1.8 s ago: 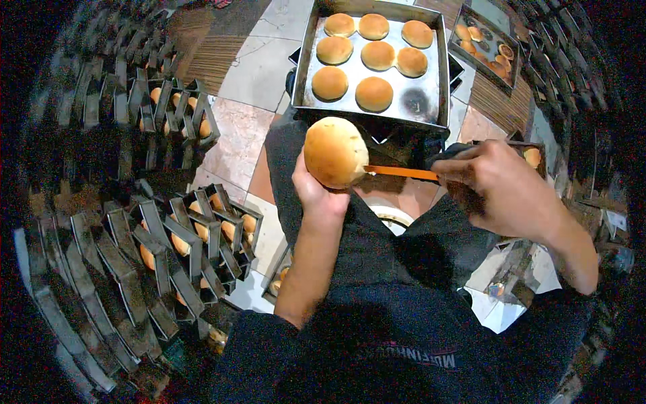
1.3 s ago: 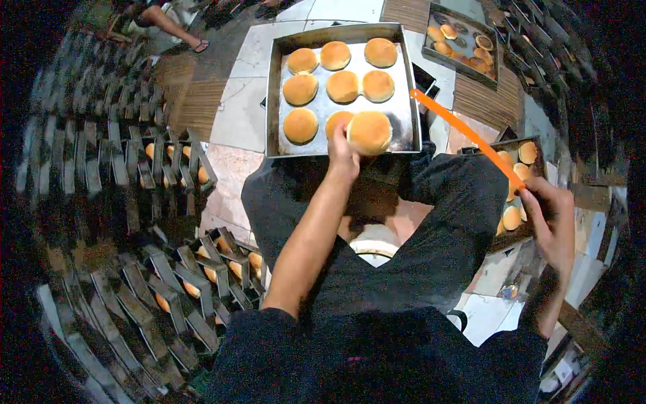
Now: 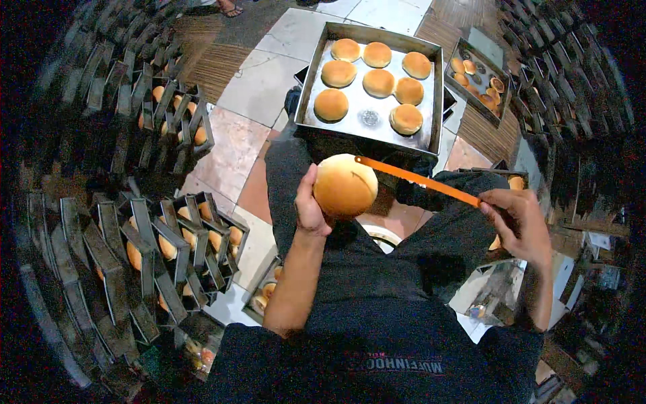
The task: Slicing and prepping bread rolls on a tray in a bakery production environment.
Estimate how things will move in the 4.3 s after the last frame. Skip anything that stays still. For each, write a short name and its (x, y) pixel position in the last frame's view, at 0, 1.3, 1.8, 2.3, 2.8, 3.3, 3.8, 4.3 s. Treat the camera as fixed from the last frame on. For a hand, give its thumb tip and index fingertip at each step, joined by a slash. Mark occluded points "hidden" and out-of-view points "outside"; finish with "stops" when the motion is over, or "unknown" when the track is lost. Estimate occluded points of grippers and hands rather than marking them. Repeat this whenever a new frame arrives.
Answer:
orange serrated blade: (419, 180) (432, 202) (415, 190) (408, 187) (388, 190) (423, 164) (468, 152) (450, 155)
golden bread roll: (345, 186) (374, 222) (358, 202) (332, 180) (316, 169) (336, 136) (369, 115) (369, 115)
left hand: (307, 163)/(337, 158) (349, 185)/(373, 195) (312, 172)/(341, 168) (293, 165)/(318, 151) (286, 159)/(305, 142) (313, 124)/(328, 115) (321, 97)/(300, 105) (326, 104)/(336, 100)
right hand: (490, 206)/(488, 199) (504, 190)/(499, 192) (488, 184)/(480, 180) (486, 206)/(467, 188) (462, 213)/(445, 191) (484, 194)/(477, 180) (511, 184)/(509, 182) (503, 188)/(500, 184)

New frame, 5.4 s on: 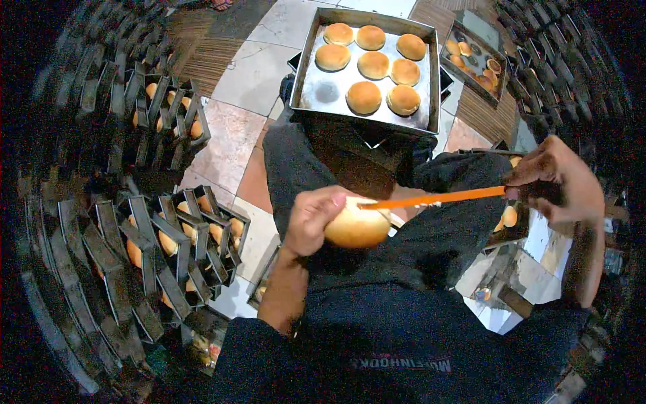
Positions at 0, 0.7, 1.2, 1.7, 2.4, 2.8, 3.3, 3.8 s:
orange serrated blade: (434, 199) (430, 182) (430, 168) (406, 173) (374, 168) (426, 106) (453, 109) (450, 102)
golden bread roll: (356, 221) (372, 212) (347, 189) (327, 174) (290, 151) (325, 98) stops
left hand: (341, 190)/(360, 196) (345, 173)/(369, 184) (307, 159)/(338, 159) (287, 155)/(314, 144) (263, 150)/(278, 131) (316, 79)/(308, 80) (308, 51)/(309, 59) (314, 55)/(314, 60)
right hand: (529, 203)/(511, 188) (506, 159)/(503, 159) (509, 170)/(497, 162) (482, 192)/(470, 170) (461, 186)/(444, 170) (488, 136)/(486, 133) (498, 139)/(496, 139) (498, 144)/(496, 142)

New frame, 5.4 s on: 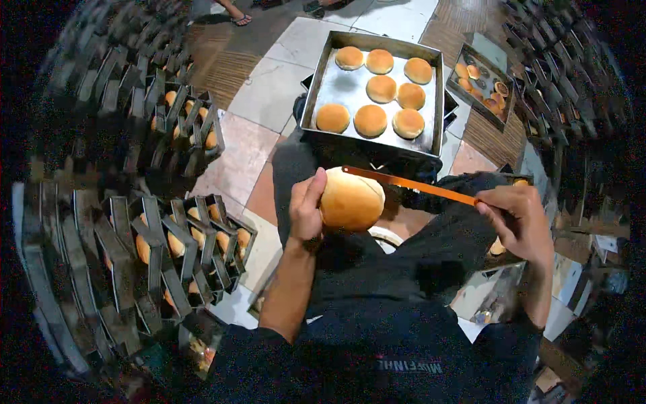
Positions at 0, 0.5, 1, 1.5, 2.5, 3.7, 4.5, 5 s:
orange serrated blade: (412, 184) (439, 210) (425, 204) (418, 191) (376, 183) (425, 94) (403, 102) (397, 100)
golden bread roll: (351, 199) (353, 228) (374, 223) (348, 199) (316, 166) (341, 89) stops
left hand: (319, 168)/(345, 175) (343, 195)/(359, 208) (347, 184)/(370, 195) (309, 169)/(338, 166) (283, 157)/(300, 140) (382, 75)/(375, 79) (374, 82)/(369, 88) (357, 79)/(356, 80)
right hand: (484, 204)/(485, 198) (517, 211)/(512, 197) (497, 196)/(495, 192) (498, 199)/(490, 192) (438, 202)/(425, 185) (440, 124)/(437, 120) (403, 136)/(412, 119) (400, 136)/(407, 117)

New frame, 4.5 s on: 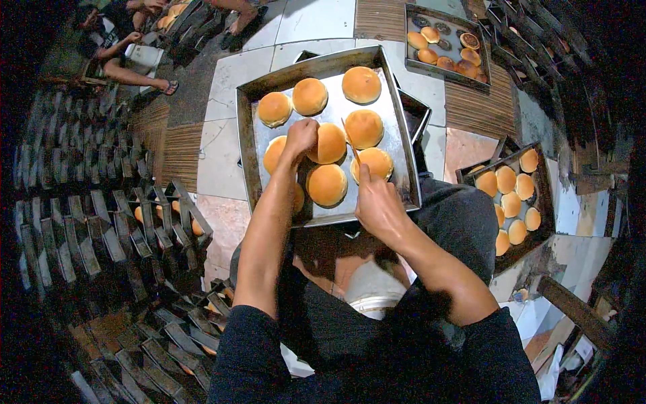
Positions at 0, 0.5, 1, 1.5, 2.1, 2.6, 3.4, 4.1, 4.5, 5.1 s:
orange serrated blade: (352, 147) (344, 149) (358, 151) (353, 241) (384, 340) (392, 344) (385, 381) (353, 366) (337, 369) (314, 328)
golden bread roll: (327, 143) (310, 144) (322, 239) (309, 328) (302, 385) (315, 386) (333, 364) (297, 338) (275, 323) (254, 282)
left hand: (315, 119)/(314, 126) (292, 128)/(295, 127) (280, 236)/(290, 195) (274, 297)/(301, 281) (268, 354)/(296, 337) (291, 362)/(323, 351) (289, 336)/(323, 326) (253, 315)/(273, 301) (243, 309)/(250, 291) (231, 280)/(235, 259)
right hand: (367, 193)/(371, 165) (364, 196)/(365, 165) (373, 209)/(365, 185) (420, 291)/(409, 273) (479, 361)/(463, 358) (496, 358)/(482, 354) (476, 396)/(454, 393) (431, 394)/(408, 382) (423, 403)/(389, 388) (394, 343)/(375, 333)

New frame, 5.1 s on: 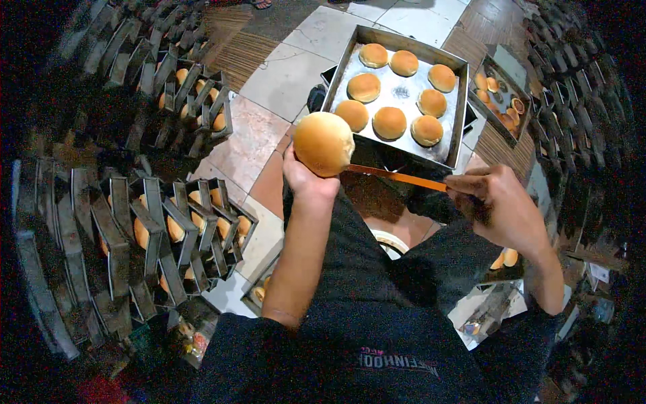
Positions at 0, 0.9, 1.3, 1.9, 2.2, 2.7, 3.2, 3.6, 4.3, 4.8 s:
orange serrated blade: (398, 177) (476, 81) (487, 77) (431, 164) (437, 179) (428, 205) (453, 229) (483, 227) (447, 209) (437, 204)
golden bread roll: (323, 143) (396, 89) stops
golden bread roll: (432, 103) (427, 110) (432, 101) (355, 157) (367, 185) (348, 220) (368, 244) (384, 238) (380, 208) (344, 188)
left hand: (294, 137)/(312, 120) (426, 90)/(406, 91) (421, 89)/(418, 88) (321, 134)/(348, 130) (331, 156)/(359, 158) (308, 187)/(347, 185) (352, 214)/(375, 228) (371, 202)/(392, 215) (337, 170)/(364, 176) (304, 160)/(333, 151)
right hand: (468, 201)/(457, 186) (486, 125)/(480, 122) (489, 118)/(483, 114) (486, 189)/(483, 182) (509, 209)/(504, 194) (516, 241)/(508, 221) (540, 240)/(537, 222) (554, 236)/(551, 220) (518, 213)/(512, 200) (511, 224)/(501, 207)

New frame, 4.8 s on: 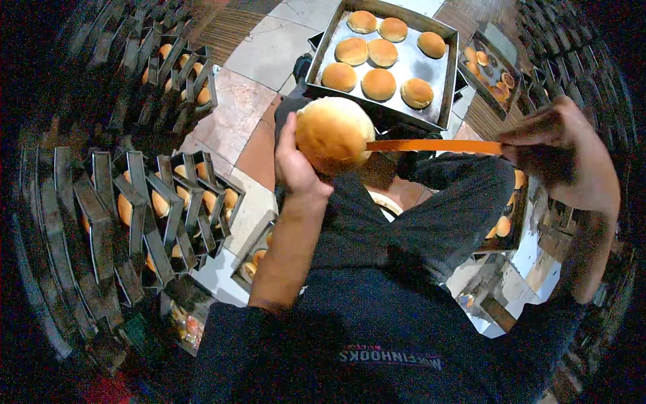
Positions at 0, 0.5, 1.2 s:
orange serrated blade: (434, 145) (409, 157) (523, 73)
golden bread roll: (334, 135) (322, 130) (405, 84)
left hand: (291, 111)/(322, 101) (287, 116)/(311, 99) (401, 58)/(395, 61)
right hand: (513, 166)/(501, 147) (491, 179)/(471, 159) (515, 114)/(506, 109)

